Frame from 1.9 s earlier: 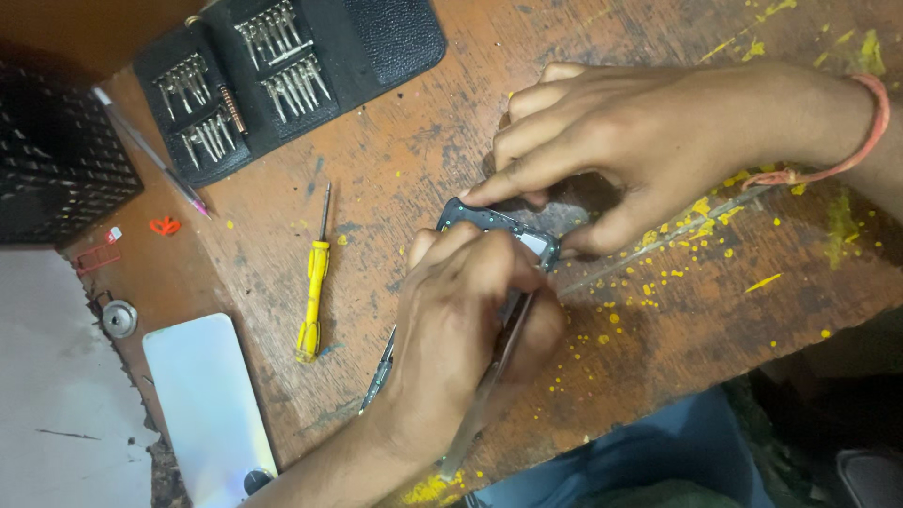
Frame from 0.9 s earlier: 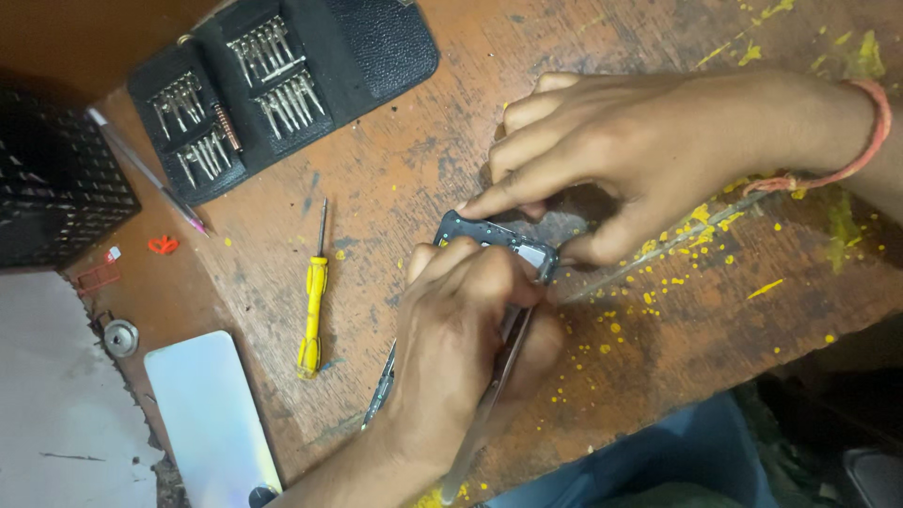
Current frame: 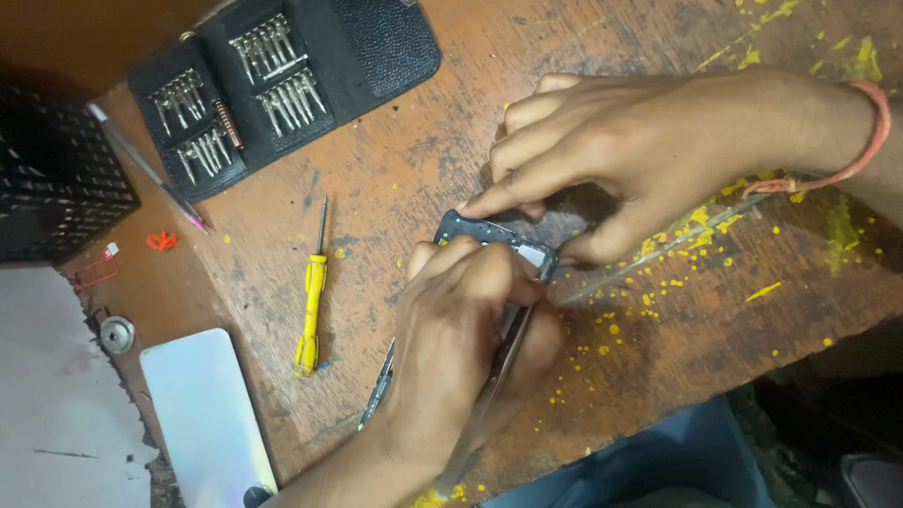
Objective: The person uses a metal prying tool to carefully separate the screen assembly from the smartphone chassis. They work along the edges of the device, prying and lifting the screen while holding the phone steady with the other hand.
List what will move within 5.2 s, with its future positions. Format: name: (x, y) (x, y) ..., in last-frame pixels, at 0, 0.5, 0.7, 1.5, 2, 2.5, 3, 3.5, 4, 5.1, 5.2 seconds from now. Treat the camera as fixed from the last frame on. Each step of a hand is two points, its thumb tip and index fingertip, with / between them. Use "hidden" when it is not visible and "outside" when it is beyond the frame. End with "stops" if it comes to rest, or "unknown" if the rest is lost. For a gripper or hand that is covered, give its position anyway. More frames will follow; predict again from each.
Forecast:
metal tweezers: (492, 385) (488, 383) (487, 386) (488, 387) (489, 387) (483, 384) (485, 388) (490, 389) (471, 385) (480, 380) (485, 382)
right hand: (586, 259)/(482, 218) (586, 260)/(486, 221) (584, 256)/(482, 219) (583, 253)/(487, 215) (585, 249)/(517, 232) (582, 250)/(497, 220) (583, 248)/(491, 220) (585, 246)/(503, 225) (581, 255)/(483, 226) (577, 249)/(483, 217) (575, 253)/(477, 219)

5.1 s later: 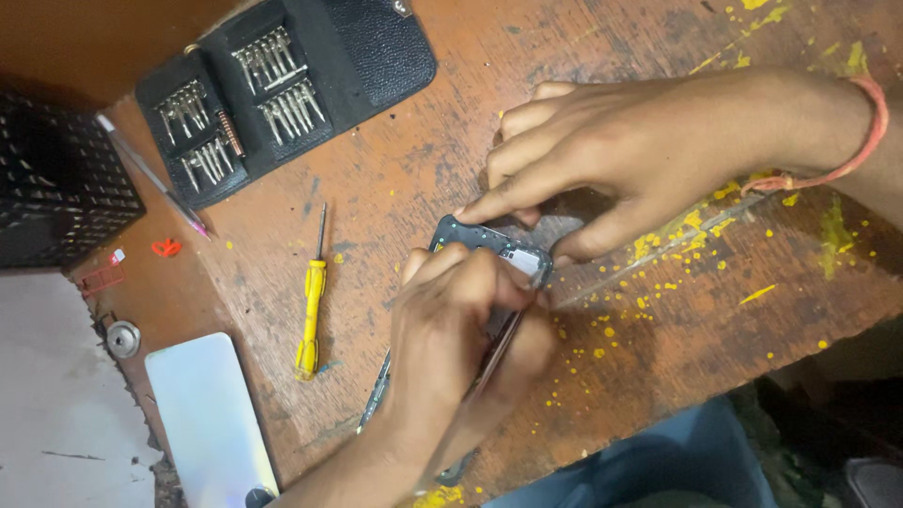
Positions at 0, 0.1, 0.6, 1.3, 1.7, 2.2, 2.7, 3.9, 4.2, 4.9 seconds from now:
metal tweezers: (478, 381) (484, 383) (476, 383) (484, 385) (409, 358) (438, 393) (464, 350) (488, 353) stops
opened smartphone with exposed battery: (454, 346) (456, 342) (457, 345) (457, 349) (463, 369) (475, 377) (491, 376) (477, 368) (475, 366) (492, 375)
left hand: (531, 313)/(516, 309) (531, 318)/(519, 315) (535, 315)/(511, 318) (533, 318)/(513, 317) (488, 282)/(456, 287) (505, 378)/(463, 298) (463, 326)/(520, 281) (484, 307)/(520, 268) (485, 308)/(519, 269) (480, 323)/(519, 275)
right hand: (576, 253)/(482, 220) (573, 256)/(476, 223) (573, 257)/(486, 229) (575, 254)/(487, 225) (579, 276)/(518, 241) (637, 292)/(572, 273) (678, 355)/(620, 325) (642, 344)/(610, 322) (649, 365)/(610, 330) (778, 220)/(770, 200)

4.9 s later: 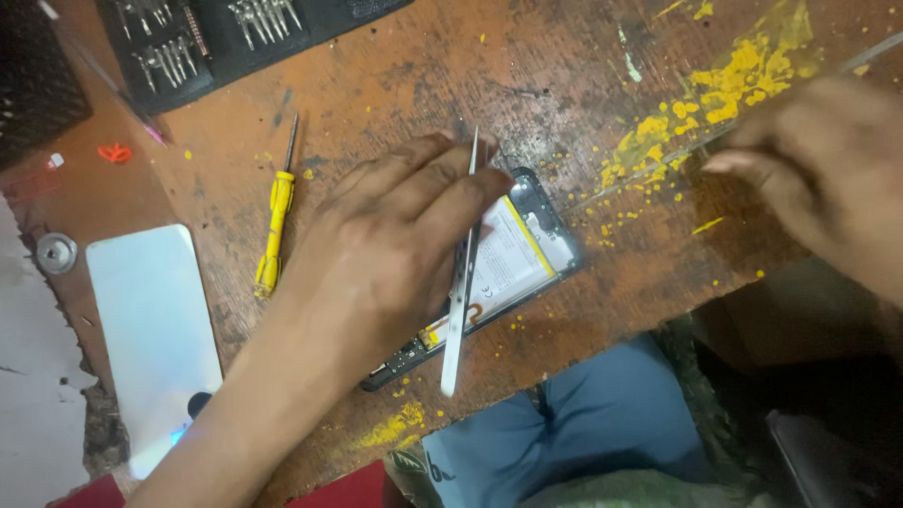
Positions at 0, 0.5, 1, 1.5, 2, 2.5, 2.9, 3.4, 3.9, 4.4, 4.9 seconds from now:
metal tweezers: (463, 264) (461, 286) (417, 257) (423, 254) (366, 301) (350, 280) (369, 279) (367, 273) (373, 271) (374, 275) (380, 281)
opened smartphone with exposed battery: (460, 279) (445, 272) (494, 289) (502, 283) (507, 266) (501, 256) (503, 257) stops
left hand: (450, 235)/(493, 186) (487, 291)/(453, 194) (469, 242)/(401, 152) (439, 277)/(408, 163) (417, 205)/(389, 199) (414, 207)/(392, 189) (416, 203)/(386, 204) (418, 208)/(394, 198) (417, 200)/(404, 199) (417, 205)/(392, 201) (425, 218)/(400, 203)
right hand: (737, 158)/(732, 139) (584, 264)/(585, 231) (525, 301)/(535, 139) (581, 376)/(493, 165) (542, 270)/(423, 147) (532, 274)/(420, 140) (530, 274)/(426, 145) (533, 272)/(429, 146) (533, 273)/(429, 142) (527, 279)/(433, 81) (525, 276)/(434, 81)

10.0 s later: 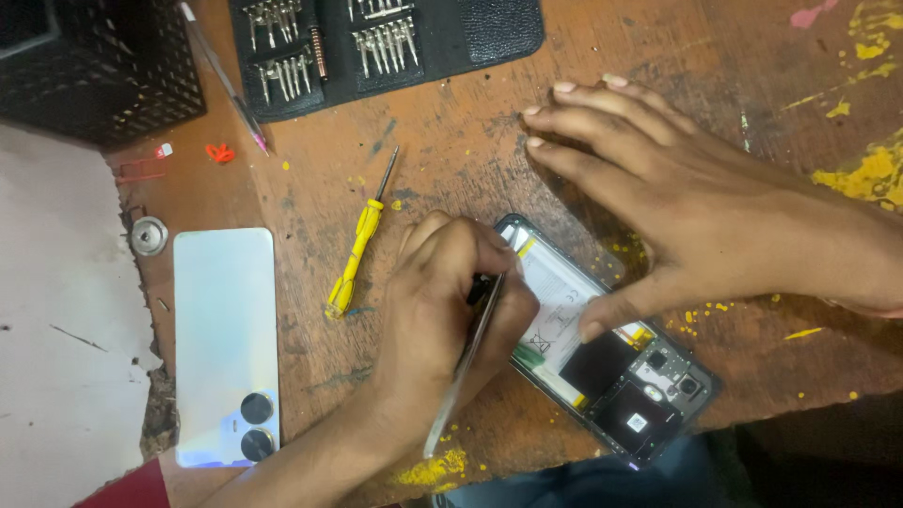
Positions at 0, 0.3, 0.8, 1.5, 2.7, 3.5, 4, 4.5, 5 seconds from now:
left hand: (518, 286)/(498, 271) (520, 285)/(501, 269) (524, 288)/(506, 275) (522, 282)/(503, 270) (529, 295)/(514, 281) (530, 297)/(513, 282) (534, 301)/(520, 290) (533, 298)/(516, 280) (534, 304)/(519, 290)

